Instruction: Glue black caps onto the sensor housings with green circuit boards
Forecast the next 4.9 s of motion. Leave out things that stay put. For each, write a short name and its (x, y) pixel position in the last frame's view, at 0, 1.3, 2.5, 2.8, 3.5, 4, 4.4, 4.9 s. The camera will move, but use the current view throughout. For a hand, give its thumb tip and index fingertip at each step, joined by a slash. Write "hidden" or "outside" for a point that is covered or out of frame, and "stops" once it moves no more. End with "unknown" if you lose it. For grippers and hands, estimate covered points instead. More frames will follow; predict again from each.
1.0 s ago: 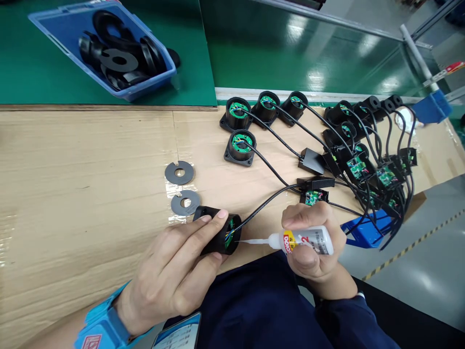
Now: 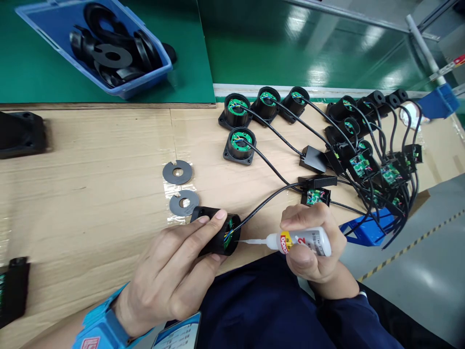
white glue bottle with long nozzle: hidden (300, 248) (289, 220) (297, 216) (328, 169) (323, 169) (312, 178) (292, 196)
black sensor housing with green board and cable: (221, 233) (222, 234) (233, 239) (233, 240) (236, 241) stops
black sensor housing with green board and cable: (240, 145) (240, 145) (240, 145) (240, 145) (242, 144) (211, 189) (206, 206) (207, 211)
left hand: (211, 246)/(221, 256) (218, 246)/(211, 266) (239, 256)/(208, 236) (237, 256)/(208, 237) (249, 158)/(237, 130) (205, 198)/(224, 191) (202, 219)/(205, 225) (201, 225)/(190, 240)

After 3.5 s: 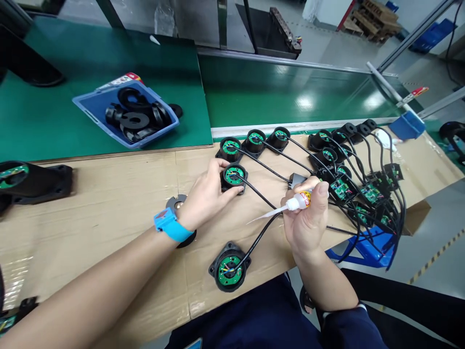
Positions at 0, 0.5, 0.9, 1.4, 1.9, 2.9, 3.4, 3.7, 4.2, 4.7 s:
white glue bottle with long nozzle: (299, 201) (294, 202) (283, 212) (264, 231) (266, 222) (268, 207) (254, 209) (252, 209) (273, 181) (207, 122)
black sensor housing with green board and cable: (233, 178) (206, 222) (201, 238) (201, 241) (201, 242) (206, 239) (214, 235) (214, 236) (215, 219) (214, 217)
left hand: (241, 189)/(229, 167) (201, 229)/(217, 223) (198, 249)/(199, 256) (197, 256)/(186, 271) (201, 255)/(185, 261) (212, 247)/(184, 241) (217, 246)/(192, 234) (218, 246)/(192, 234) (219, 231)/(201, 214) (180, 245)/(178, 240)

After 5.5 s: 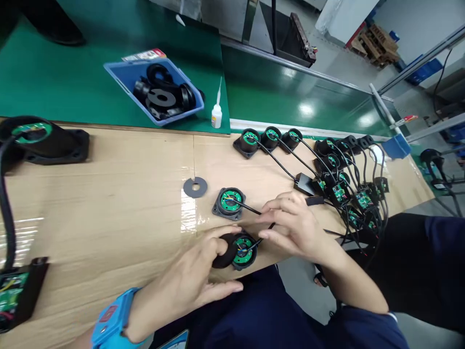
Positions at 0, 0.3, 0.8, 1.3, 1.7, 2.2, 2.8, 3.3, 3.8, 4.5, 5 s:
black sensor housing with green board and cable: (230, 203) (230, 203) (230, 203) (230, 203) (230, 203) (230, 203) (230, 203) (230, 203) (229, 209) (229, 214) (231, 206)
black slotted ring cap: (225, 251) (231, 252) (220, 255) (247, 246) (248, 246) (245, 247) (243, 248) (241, 250) stops
left hand: (238, 278)/(223, 258) (246, 260)/(236, 254) (238, 278)/(225, 258) (248, 266)/(257, 232) (257, 264)/(257, 233) (245, 265)/(259, 234) (245, 240)/(255, 227) (243, 239)/(245, 231) (233, 219)/(235, 210) (233, 224)/(232, 214) (219, 214)/(209, 188)
right hand: (258, 232)/(257, 221) (261, 241)/(266, 236) (268, 248)/(268, 248) (265, 248)/(267, 252) (263, 253)/(267, 257) (253, 267)/(253, 258) (256, 264)/(253, 255) (253, 266)/(252, 258) (257, 263)/(251, 258) (263, 264)/(253, 263) (264, 261)/(252, 260)

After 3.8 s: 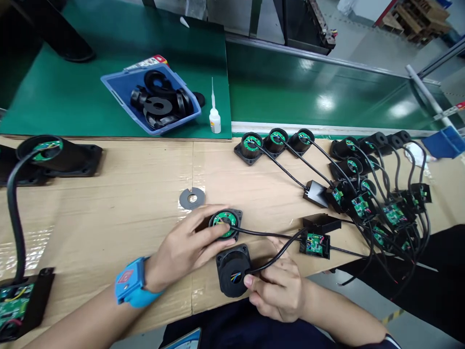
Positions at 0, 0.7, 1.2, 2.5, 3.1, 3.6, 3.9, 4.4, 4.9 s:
black slotted ring cap: (193, 198) (193, 198) (193, 198) (227, 229) stops
left hand: (228, 237)/(230, 228) (229, 242)/(227, 232) (209, 236)/(199, 205) (233, 248)/(247, 209) (218, 255)/(241, 233) (235, 221)/(246, 214) (232, 221)/(242, 212) (222, 232)/(238, 245) (219, 230)/(238, 244)

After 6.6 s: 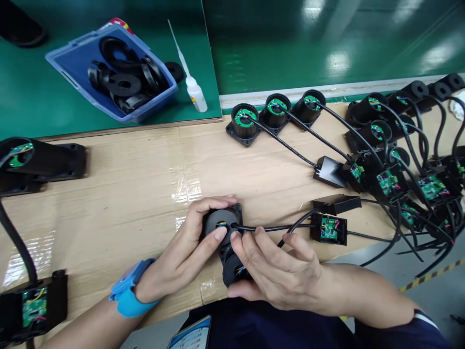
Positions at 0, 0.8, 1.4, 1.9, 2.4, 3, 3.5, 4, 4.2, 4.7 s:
black sensor housing with green board and cable: (223, 226) (230, 238) (228, 236) (227, 234) (235, 241) (273, 241) (250, 246) (243, 254) (249, 254) (275, 248)
black slotted ring cap: (221, 227) (225, 238) (225, 234) (225, 231) (236, 222) (272, 224) (251, 226) (241, 234) (250, 235) (275, 232)
left hand: (220, 227)/(229, 206) (223, 234)/(234, 237) unknown
right hand: (226, 297)/(234, 241) (258, 240)/(260, 224) (243, 218)/(248, 228) (262, 214)/(257, 206) (269, 245)/(268, 191) (259, 277)/(261, 212) (256, 256)/(249, 226) (249, 250)/(248, 235) (249, 283)/(245, 225) (255, 288)/(256, 230)

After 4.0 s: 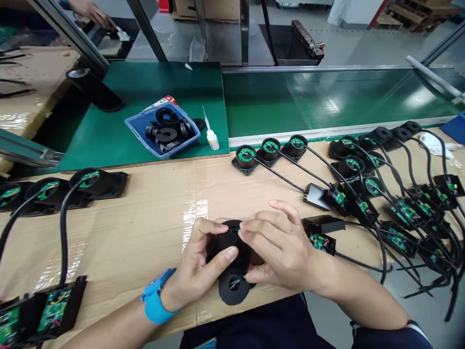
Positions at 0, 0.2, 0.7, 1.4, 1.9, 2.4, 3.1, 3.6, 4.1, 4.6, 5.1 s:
black sensor housing with green board and cable: (235, 284) (235, 284) (235, 284) (239, 275) (230, 260) (226, 229) (227, 210) stops
black sensor housing with green board and cable: (232, 244) (237, 246) (255, 243) (252, 230) (241, 229) (231, 199) (233, 183) stops
black slotted ring cap: (234, 285) (234, 285) (234, 285) (236, 281) (229, 265) (223, 229) (225, 207) stops
black slotted ring cap: (232, 231) (239, 233) (256, 233) (249, 229) (238, 227) (230, 195) (231, 178) stops
black sensor housing with green board and cable: (294, 147) (294, 147) (294, 147) (294, 147) (294, 147) (294, 147) (294, 147) (294, 147) (299, 144) (293, 130) (203, 241)
black sensor housing with green board and cable: (269, 151) (269, 151) (269, 151) (269, 151) (269, 151) (269, 151) (269, 151) (280, 148) (276, 154) (269, 164) (244, 200)
left hand: (233, 247)/(227, 235) (236, 254)/(228, 239) (241, 254)/(234, 230) (236, 321)/(240, 287) (228, 268)/(255, 273) (226, 235)/(238, 205) (259, 163)/(267, 149) (295, 156)/(297, 128) (301, 156)/(299, 141) (282, 144)/(280, 140) (192, 268)/(207, 248)
right hand: (241, 257)/(240, 243) (240, 288)/(239, 234) (244, 291)/(247, 240) (275, 224)/(276, 213) (335, 236)/(331, 224) (327, 278)/(313, 261) (345, 216)/(360, 198) (342, 218)/(362, 193) (346, 218)/(353, 194) (359, 248)/(385, 222) (305, 267)/(293, 250)

